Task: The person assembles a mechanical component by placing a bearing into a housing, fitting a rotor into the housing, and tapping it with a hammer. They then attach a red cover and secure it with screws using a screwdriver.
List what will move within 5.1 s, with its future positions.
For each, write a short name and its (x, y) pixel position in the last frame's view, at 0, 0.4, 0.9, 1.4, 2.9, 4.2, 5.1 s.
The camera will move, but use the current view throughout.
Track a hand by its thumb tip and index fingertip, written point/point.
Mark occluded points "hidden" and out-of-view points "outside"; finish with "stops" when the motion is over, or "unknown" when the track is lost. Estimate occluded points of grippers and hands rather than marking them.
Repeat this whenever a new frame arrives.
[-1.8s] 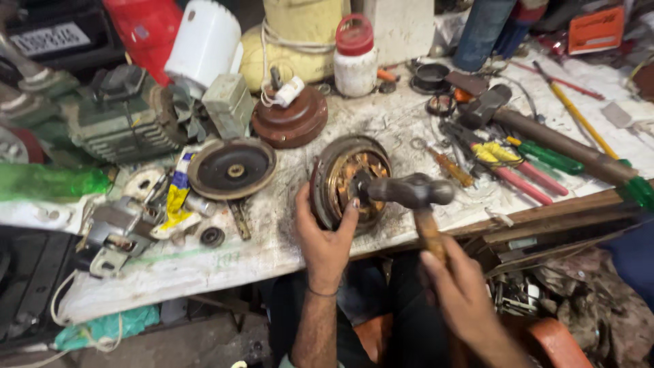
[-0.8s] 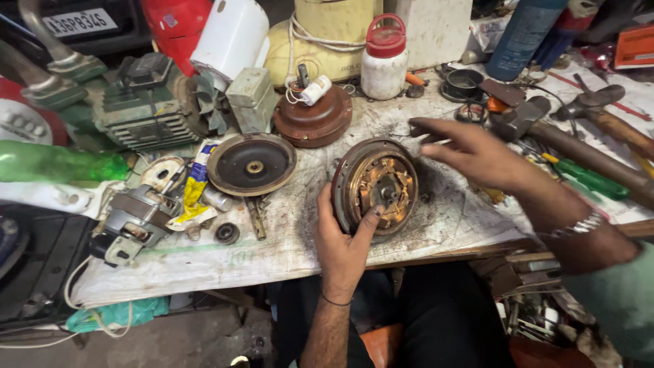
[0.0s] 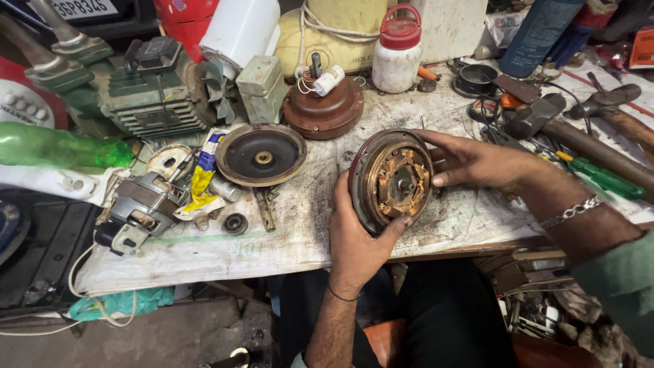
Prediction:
ball-peen hammer with wooden handle: (631, 126) (631, 126) (646, 132) hidden (456, 278) (475, 272) (443, 226)
left hand: (408, 218)/(357, 167) (400, 216)/(348, 167) (402, 219)/(348, 166) (401, 221)/(347, 165) (397, 220)/(342, 168) (398, 213)/(343, 161) (406, 213)/(351, 161)
right hand: (425, 186)/(398, 131) (426, 186)/(408, 132) (602, 121)/(634, 101) outside (451, 287)/(435, 274) (468, 274)/(455, 258) (427, 231)/(422, 226)

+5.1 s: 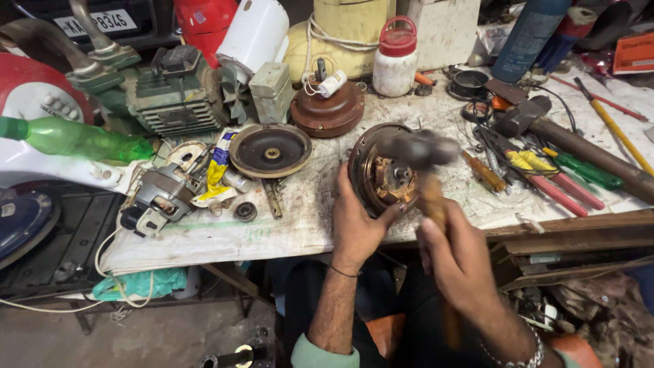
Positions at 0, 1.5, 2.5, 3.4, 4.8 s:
ball-peen hammer with wooden handle: (435, 213) (495, 211) (515, 126) (508, 142) (508, 142)
left hand: (404, 207)/(353, 158) (377, 194)/(348, 162) (383, 191)/(355, 159) (387, 193)/(360, 162) (391, 193)/(367, 161)
right hand: (423, 221)/(419, 218) (484, 226)/(471, 210) (498, 142)/(509, 120) (403, 175)/(440, 187) (418, 205)/(420, 145)

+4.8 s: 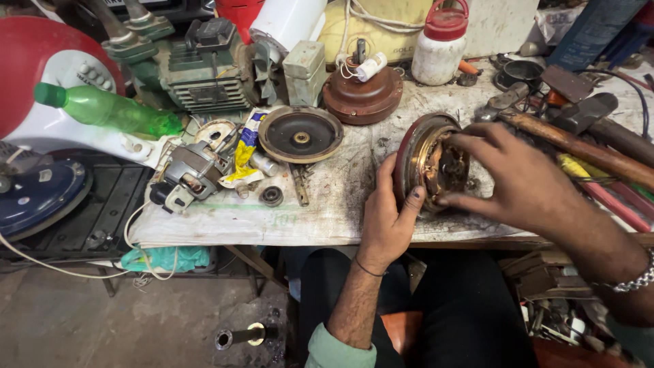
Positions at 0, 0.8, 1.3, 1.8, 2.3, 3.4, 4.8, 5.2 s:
red fan motor housing with copper windings and shaft: (430, 166) (421, 165) (419, 169) (424, 181) (432, 188) (482, 194) (500, 167) (497, 170)
dark round end cover with bearing: (300, 135) (300, 135) (300, 135) (300, 135) (300, 135) (300, 147) (380, 200) (379, 200)
left hand: (422, 188)/(398, 152) (409, 183)/(386, 150) (417, 197)/(382, 158) (418, 212)/(390, 179) (419, 218)/(394, 187) (314, 168)/(313, 162) (369, 240)/(369, 223) (371, 239)/(374, 232)
right hand: (449, 203)/(457, 139) (558, 128)/(575, 152) (482, 182)/(496, 159) (434, 224)/(442, 163) (457, 190)/(476, 183) (461, 241)/(513, 148) (508, 167)/(539, 131) (517, 185)/(536, 136)

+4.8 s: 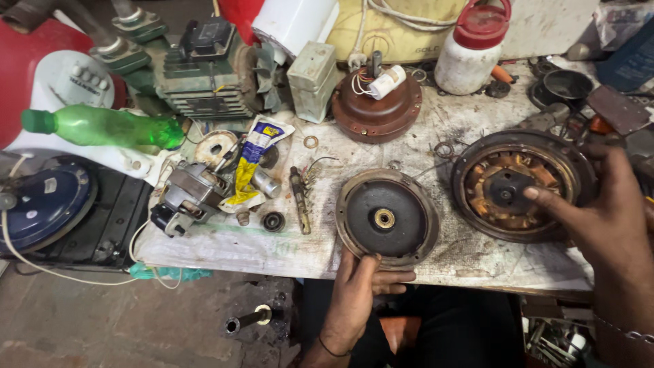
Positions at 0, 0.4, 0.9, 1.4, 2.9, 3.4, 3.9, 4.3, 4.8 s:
red fan motor housing with copper windings and shaft: (521, 186) (518, 185) (513, 181) (516, 179) (434, 194) (430, 197) (426, 198) (420, 199) (414, 193)
dark round end cover with bearing: (386, 218) (387, 217) (394, 217) (394, 222) (438, 267) stops
left hand: (373, 254)/(374, 233) (376, 253)/(379, 242) (394, 259)/(383, 257) (398, 276)/(342, 235) (408, 222)/(402, 175) (424, 243)/(390, 159) (415, 233)/(363, 156) (413, 237)/(368, 157) (432, 233)/(356, 174)
right hand: (531, 189)/(573, 151) (538, 206)/(568, 152) (529, 207)/(528, 183) (535, 184)/(534, 168) (471, 157)/(458, 136) (449, 149)/(432, 155) (438, 166)/(433, 165) (427, 182)/(430, 177) (423, 180)/(417, 165)

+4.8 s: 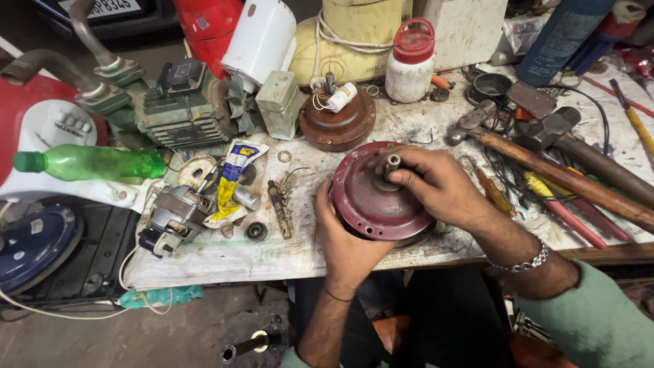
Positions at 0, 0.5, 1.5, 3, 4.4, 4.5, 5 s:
red fan motor housing with copper windings and shaft: (383, 191) (381, 196) (388, 199) (385, 207) stops
left hand: (404, 225)/(329, 180) (415, 227)/(346, 211) (367, 229)/(316, 182) (368, 252)/(340, 200) (395, 247)/(350, 164) (396, 246)/(356, 165) (399, 245)/(355, 170)
right hand: (389, 178)/(382, 166) (387, 183)/(387, 165) (384, 176)/(377, 168) (388, 201)/(376, 195) (381, 201)/(368, 189) (390, 196)/(380, 172) (424, 196)/(420, 178)

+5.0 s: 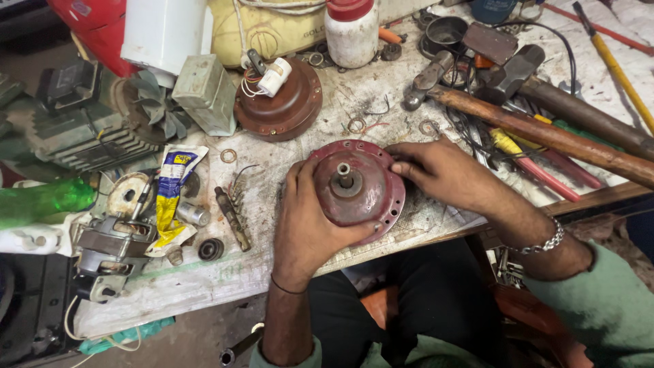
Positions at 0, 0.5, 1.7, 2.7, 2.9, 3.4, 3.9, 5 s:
ball-peen hammer with wooden handle: (496, 116) (496, 116) (501, 95) (442, 142) (445, 140) (442, 143) (445, 135) (485, 84)
left hand: (373, 229)/(312, 157) (359, 215)/(314, 154) (372, 220)/(317, 152) (373, 211)/(327, 144) (373, 210)/(321, 143) (375, 210)/(325, 146) (379, 212)/(321, 148) (378, 215)/(319, 149)
right hand: (392, 170)/(386, 150) (382, 156)/(375, 151) (479, 105)/(506, 95) (443, 166)/(437, 133) (457, 163)/(446, 125) (455, 160)/(437, 127) (464, 157)/(447, 126) (473, 99)/(463, 70)

